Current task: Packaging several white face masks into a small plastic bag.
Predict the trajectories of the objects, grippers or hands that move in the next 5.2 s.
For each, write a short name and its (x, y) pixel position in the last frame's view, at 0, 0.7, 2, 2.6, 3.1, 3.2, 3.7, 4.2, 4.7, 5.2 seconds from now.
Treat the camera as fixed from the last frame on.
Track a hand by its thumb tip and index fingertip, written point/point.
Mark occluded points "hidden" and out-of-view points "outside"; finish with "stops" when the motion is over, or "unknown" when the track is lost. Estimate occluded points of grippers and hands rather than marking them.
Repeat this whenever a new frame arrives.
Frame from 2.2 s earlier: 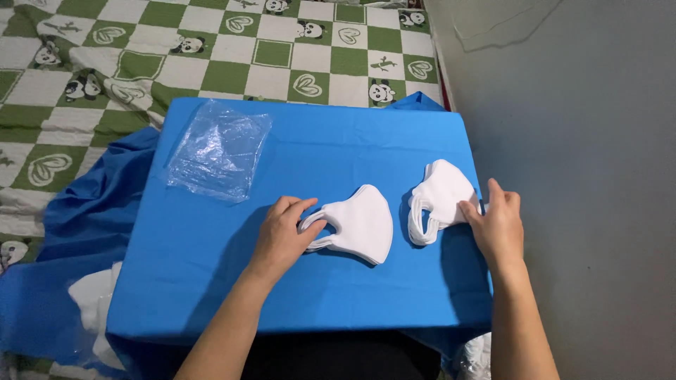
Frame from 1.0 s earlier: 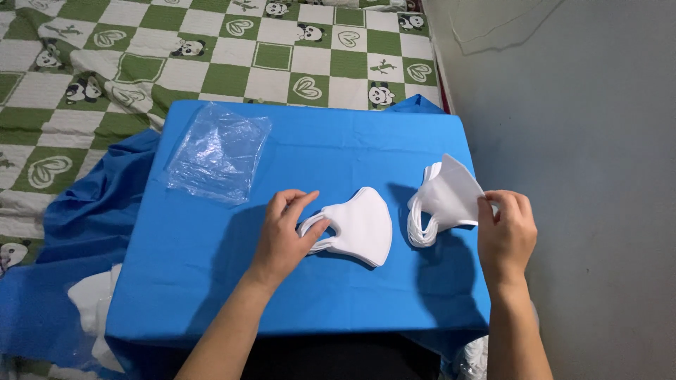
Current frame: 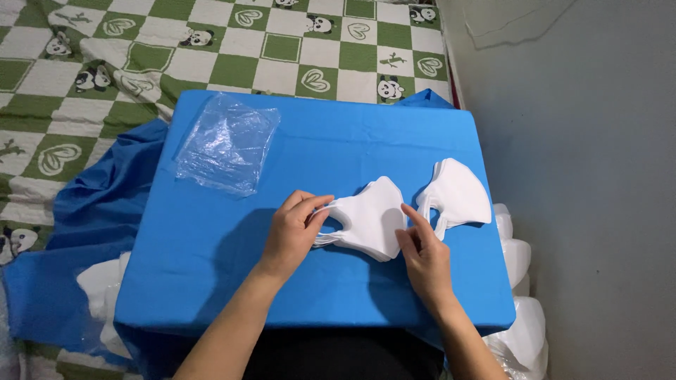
white face mask: (457, 194) (457, 194) (457, 194) (379, 213) (368, 221) stops
left hand: (327, 212)/(334, 196) (323, 223)/(330, 204) (330, 213)/(324, 192) (334, 221)/(333, 192) (323, 213)/(331, 196) (324, 215)/(333, 198) (332, 226)/(329, 202) (326, 223)/(325, 203) (329, 220)/(323, 200) (330, 219)/(324, 200)
right hand: (401, 232)/(403, 205) (393, 237)/(388, 216) (487, 202)/(492, 200) (409, 239)/(417, 206) (396, 240)/(397, 212) (395, 239)/(396, 211) (392, 240)/(389, 216) (412, 232)/(411, 209) (464, 209)/(490, 192) (467, 207)/(491, 189)

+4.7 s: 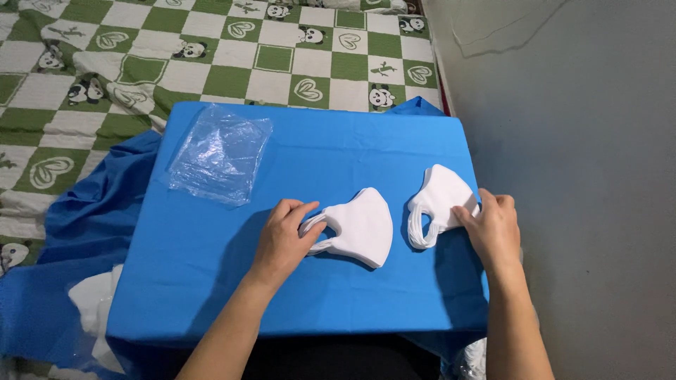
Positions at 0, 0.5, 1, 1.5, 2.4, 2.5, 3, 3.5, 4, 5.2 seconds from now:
white face mask: (445, 197) (445, 197) (444, 197) (446, 198) (368, 219) (363, 222) (359, 225) stops
right hand: (456, 211)/(481, 194) (459, 209)/(482, 190) (477, 203)/(480, 199) (479, 207)/(482, 204) (405, 236)/(402, 209) (399, 238)/(394, 211) (389, 241)/(378, 218) (391, 243)/(381, 221) (457, 210)/(479, 196) (471, 210)/(475, 202)

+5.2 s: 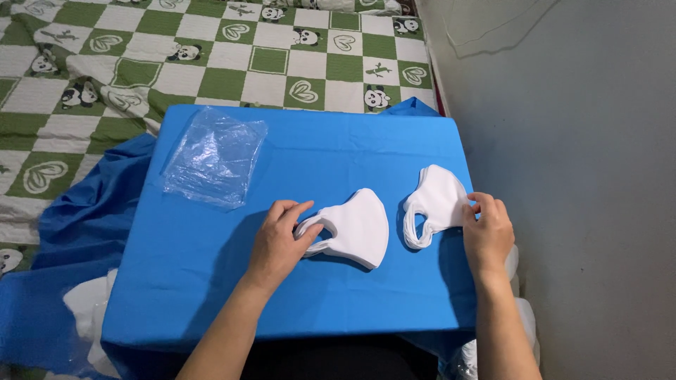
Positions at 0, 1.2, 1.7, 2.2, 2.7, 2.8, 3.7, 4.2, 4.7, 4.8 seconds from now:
white face mask: (438, 197) (362, 218) (356, 216) (359, 225) (354, 227) (354, 226) (355, 228) (355, 228) hidden hidden
white face mask: hidden (441, 200) (441, 200) (441, 200) (441, 200) (441, 200) (437, 198) (442, 194) (368, 214) (364, 218)
left hand: (321, 226)/(311, 204) (314, 219)/(315, 192) (323, 234)/(326, 199) (320, 232)/(323, 207) (305, 231)/(316, 214) (303, 232)/(316, 216) (314, 226)/(308, 204) (322, 226)/(313, 199) (328, 233)/(321, 195) (319, 224)/(317, 197)
right hand: (466, 210)/(470, 201) (397, 232)/(399, 210) (391, 241)/(391, 214) (388, 241)/(384, 219) (382, 243)/(379, 220) (383, 243)/(378, 220) (451, 209)/(470, 199) (467, 199)/(473, 199) (401, 236)/(407, 207) (395, 237)/(403, 205)

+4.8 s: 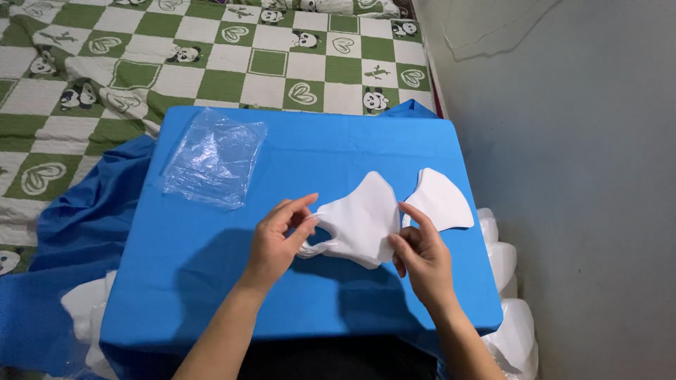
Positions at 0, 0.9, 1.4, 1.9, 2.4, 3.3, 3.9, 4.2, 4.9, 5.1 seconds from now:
white face mask: (440, 199) (440, 199) (440, 199) (440, 199) (436, 200) (444, 198) (367, 220) (361, 225) (354, 227) (354, 227)
left hand: (318, 224)/(317, 198) (315, 235)/(316, 215) (309, 236)/(315, 217) (318, 230)/(308, 201) (315, 223)/(307, 200) (315, 218)/(313, 196) (316, 225)/(316, 200) (315, 225)/(320, 207) (317, 232)/(318, 209) (309, 235)/(316, 215)
right hand: (394, 238)/(402, 206) (383, 241)/(380, 216) (382, 241)/(377, 220) (433, 217)/(439, 196) (451, 212)/(469, 201) (475, 201)/(478, 199) (400, 234)/(409, 205) (392, 238)/(395, 210) (383, 238)/(377, 216) (382, 239)/(375, 221)

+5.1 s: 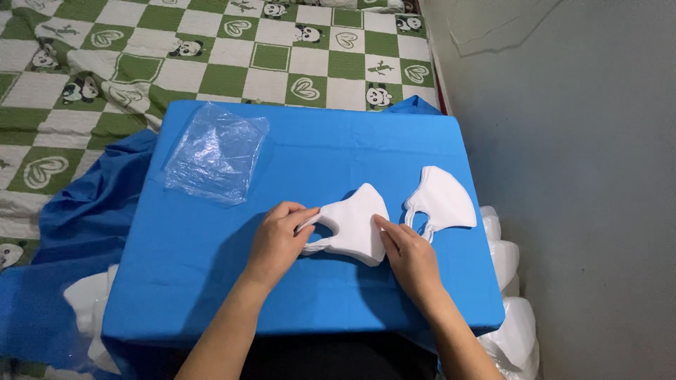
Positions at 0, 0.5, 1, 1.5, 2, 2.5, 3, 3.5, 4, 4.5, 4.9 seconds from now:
white face mask: (444, 198) (444, 198) (444, 198) (441, 199) (410, 205) (360, 219) (359, 224) (360, 225) (360, 225) (360, 225) hidden
white face mask: hidden hidden hidden hidden (443, 198) (443, 198) (443, 198) (443, 198) (440, 198) (444, 197) (399, 209)
left hand: (311, 231)/(317, 210) (313, 229)/(315, 210) (318, 223)/(310, 201) (317, 219)/(309, 198) (331, 231)/(324, 190) (316, 216)/(319, 195) (316, 229)/(320, 207) (319, 228)/(314, 206) (323, 227)/(308, 202) (327, 226)/(313, 198) (341, 244)/(324, 188)
right hand: (384, 235)/(377, 217) (388, 236)/(380, 214) (457, 210)/(480, 193) (462, 211)/(473, 207) (443, 227)/(445, 218) (392, 235)/(398, 206) (386, 239)/(379, 217) (403, 235)/(397, 213) (451, 215)/(472, 185) (467, 208)/(474, 187) (428, 230)/(431, 210)

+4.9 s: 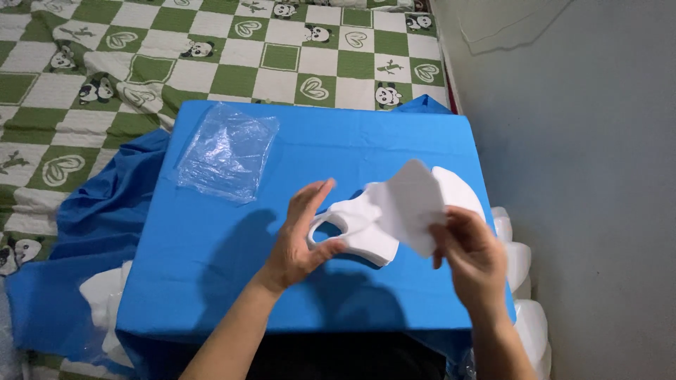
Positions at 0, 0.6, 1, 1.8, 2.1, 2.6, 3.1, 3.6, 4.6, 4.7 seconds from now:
white face mask: (409, 206) (371, 221) (367, 222) (364, 223) (368, 224) (368, 224) (368, 224) (368, 224) hidden hidden
white face mask: (458, 193) (458, 193) (458, 193) (458, 193) (458, 193) (458, 193) (451, 198) (450, 195) (366, 215) (366, 217)
left hand: (349, 240)/(333, 184) (323, 214)/(328, 196) (325, 214)/(332, 199) (317, 229)/(325, 212) (329, 228)/(323, 205) (331, 223)/(321, 202) (331, 223)/(320, 200) (332, 219)/(329, 194) (323, 213)/(325, 192) (322, 214)/(325, 194)
right hand: (437, 228)/(441, 208) (399, 238)/(408, 206) (394, 238)/(400, 208) (391, 240)/(388, 218) (430, 221)/(432, 199) (461, 215)/(485, 193) (476, 209)/(483, 199) (483, 202)/(486, 200) (405, 230)/(405, 206) (404, 232)/(404, 208)

